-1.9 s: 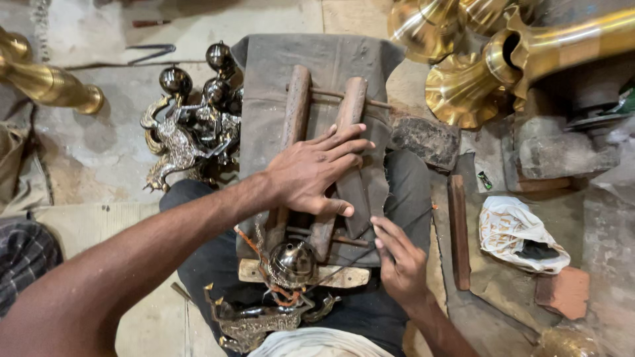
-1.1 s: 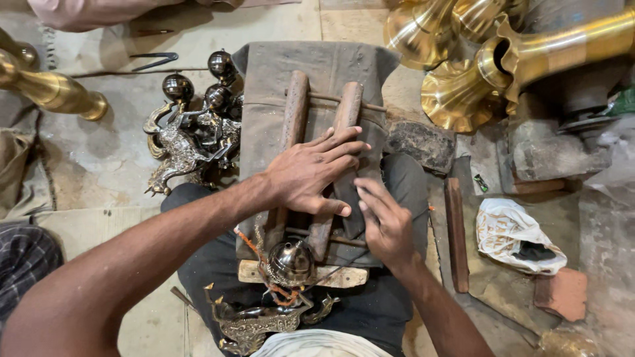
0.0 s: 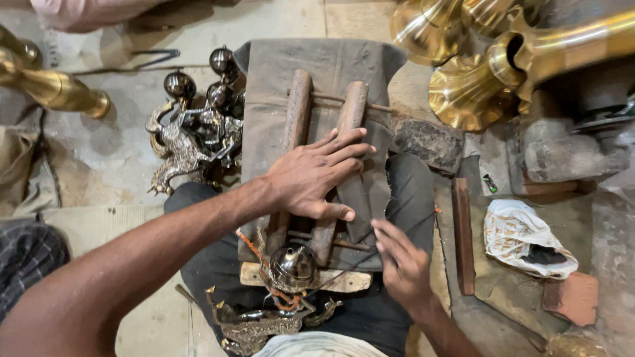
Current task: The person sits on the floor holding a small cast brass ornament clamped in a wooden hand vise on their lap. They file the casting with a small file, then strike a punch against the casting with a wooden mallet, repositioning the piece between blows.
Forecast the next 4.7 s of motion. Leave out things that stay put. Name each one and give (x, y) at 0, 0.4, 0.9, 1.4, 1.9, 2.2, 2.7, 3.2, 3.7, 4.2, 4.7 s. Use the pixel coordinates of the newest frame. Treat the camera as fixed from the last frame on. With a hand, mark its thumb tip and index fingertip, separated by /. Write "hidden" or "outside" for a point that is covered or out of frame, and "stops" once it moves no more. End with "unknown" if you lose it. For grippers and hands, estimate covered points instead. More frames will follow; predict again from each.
right hand: (381, 239)/(373, 227) (377, 226)/(371, 212) (378, 231)/(370, 216) (375, 229)/(369, 217) (375, 229)/(366, 214) (372, 205)/(368, 193) (368, 201)/(364, 188) (370, 204)/(365, 190) (373, 217)/(368, 205) (376, 234)/(368, 217) (376, 236)/(369, 223)

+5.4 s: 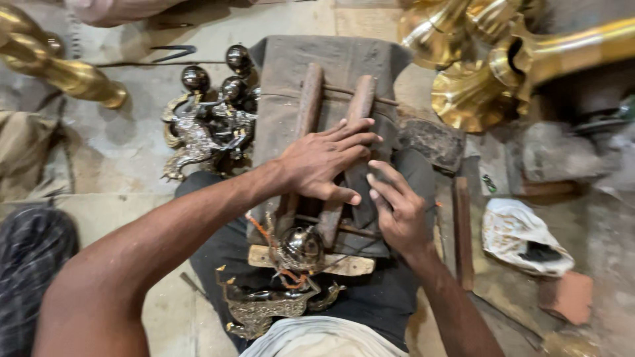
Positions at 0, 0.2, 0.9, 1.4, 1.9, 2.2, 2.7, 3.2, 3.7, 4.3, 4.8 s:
small steel engraving punch: hidden (394, 225) (384, 228) (381, 217) (377, 209) (378, 200) (380, 210) (385, 219) (385, 220) (383, 197) (380, 187)
right hand: (375, 193)/(373, 179) (383, 226)/(386, 209) (376, 218)/(374, 207) (380, 216)/(377, 206) (379, 211)/(376, 200) (378, 202)/(375, 191) (380, 209)/(378, 198) (383, 213)/(380, 203) (383, 213)/(379, 201) (380, 192)/(378, 182) (380, 196)/(376, 186)

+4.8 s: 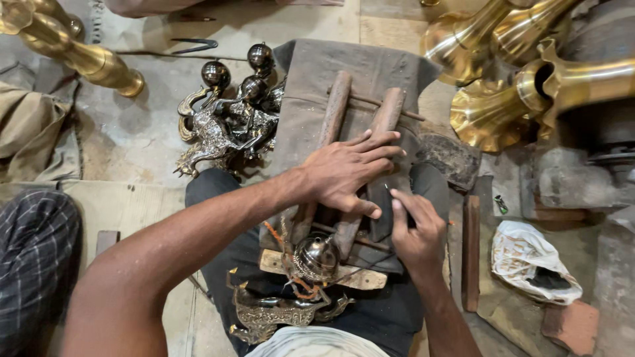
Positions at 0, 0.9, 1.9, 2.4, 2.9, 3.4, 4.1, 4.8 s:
flat grey sharpening stone: (379, 196) (380, 196) (382, 196) (381, 196) (211, 187) (167, 254) (171, 260) (171, 260)
small steel engraving punch: (401, 204) (399, 213) (403, 245) (412, 255) (415, 261) (384, 264) (325, 235) (351, 221)
left hand: (378, 217)/(391, 166) (380, 217)/(390, 163) (379, 217)/(390, 166) (372, 224)/(383, 172) (212, 218)/(172, 168) (168, 250)/(123, 252) (304, 266)/(321, 245) (347, 253)/(357, 219)
right hand: (399, 214)/(397, 204) (397, 215)/(395, 205) (399, 223)/(396, 214) (407, 252)/(408, 243) (414, 261)/(415, 251) (379, 263)/(388, 239) (431, 240)/(445, 200) (456, 269)/(485, 258)

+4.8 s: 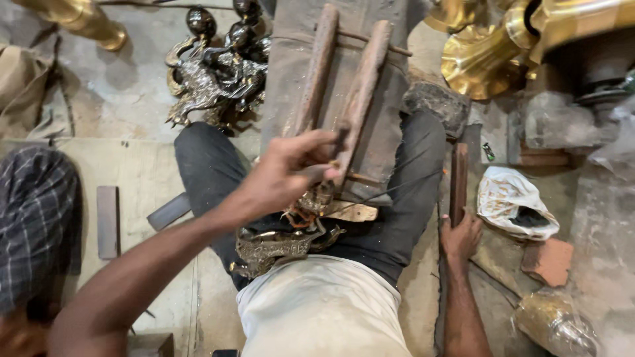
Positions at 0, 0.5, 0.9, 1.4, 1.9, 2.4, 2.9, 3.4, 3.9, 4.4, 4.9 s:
small steel engraving punch: (339, 142) (375, 147) (365, 148) (333, 170) (363, 193) (361, 188) (356, 178) (322, 180) (314, 189) (320, 178) (325, 178)
long wooden bar mallet: (458, 193) (455, 212) (455, 212) (452, 189) (468, 200) (449, 203) (449, 162) (418, 156) (407, 155) (419, 138) (432, 114)
left hand: (336, 172)/(345, 140) (342, 161)/(365, 137) (347, 162)/(358, 141) (319, 190)/(346, 162) (329, 198)/(362, 187) (333, 197)/(355, 186) (318, 194)/(349, 173) (312, 194)/(324, 165) (313, 196)/(317, 181) (313, 193)/(316, 168) (315, 197)/(324, 171)
right hand: (441, 206)/(468, 195) (347, 254)/(356, 233) (368, 234)/(366, 227) (436, 194)/(461, 198) (433, 218)/(450, 208) (420, 221)/(434, 213) (432, 191)/(449, 179) (448, 171)/(441, 143) (458, 170)/(443, 132) (442, 159)/(435, 127) (437, 139)/(447, 107)

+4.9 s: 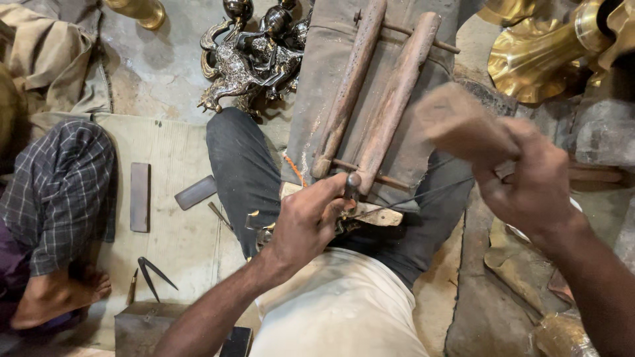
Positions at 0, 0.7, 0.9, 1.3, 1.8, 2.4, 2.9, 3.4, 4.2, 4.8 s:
small steel engraving punch: (352, 186) (379, 198) (378, 203) (370, 187) (343, 200) (349, 185) (378, 190) (347, 177) (343, 171) (372, 191)
long wooden bar mallet: (481, 139) (461, 179) (454, 194) (455, 141) (446, 155) (469, 111) (510, 157) (434, 137) (444, 110) (505, 148)
left hand: (339, 204)/(352, 180) (357, 210)/(390, 188) (355, 209)/(393, 191) (340, 206)/(364, 181) (333, 203)/(342, 181) (330, 201)/(350, 172) (346, 205)/(384, 179) (339, 194)/(345, 170) (333, 190)/(340, 159) (348, 201)/(379, 178)
right hand: (478, 156)/(495, 124) (467, 192)/(475, 173) (465, 196)/(469, 181) (467, 162)/(469, 142) (478, 159)/(469, 134) (476, 144)/(492, 112) (470, 169)/(490, 151) (476, 150)/(466, 124) (468, 131)/(467, 100) (469, 171)/(485, 151)

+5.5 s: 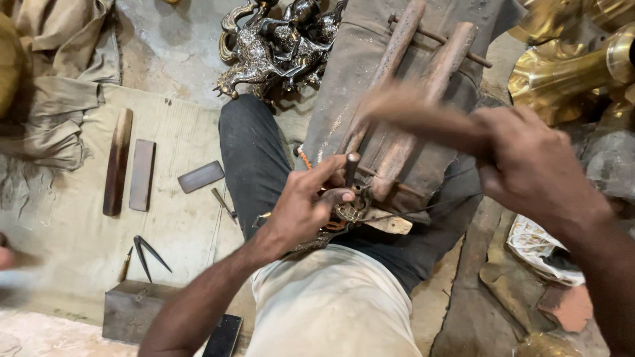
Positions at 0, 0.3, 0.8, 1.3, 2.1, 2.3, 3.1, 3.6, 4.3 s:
small steel engraving punch: (350, 171) (342, 174) (347, 165) (355, 171) (379, 188) (375, 185) (350, 164) (351, 156) (375, 170)
long wooden bar mallet: (456, 129) (456, 136) (463, 133) (465, 143) (481, 174) (480, 172) (463, 112) (465, 92) (525, 126)
left hand: (351, 193)/(350, 164) (348, 196)/(342, 168) (351, 191)/(352, 154) (353, 192)/(357, 152) (354, 197)/(388, 173) (355, 192)/(384, 171) (350, 192)/(350, 156) (350, 183)/(352, 147) (355, 185)/(380, 155)
right hand: (486, 156)/(481, 114) (489, 149)/(468, 110) (484, 138)/(476, 109) (490, 154)/(479, 120) (498, 177)/(503, 161) (500, 168)/(498, 150) (481, 142)/(477, 101) (479, 144)/(477, 104) (489, 156)/(514, 132)

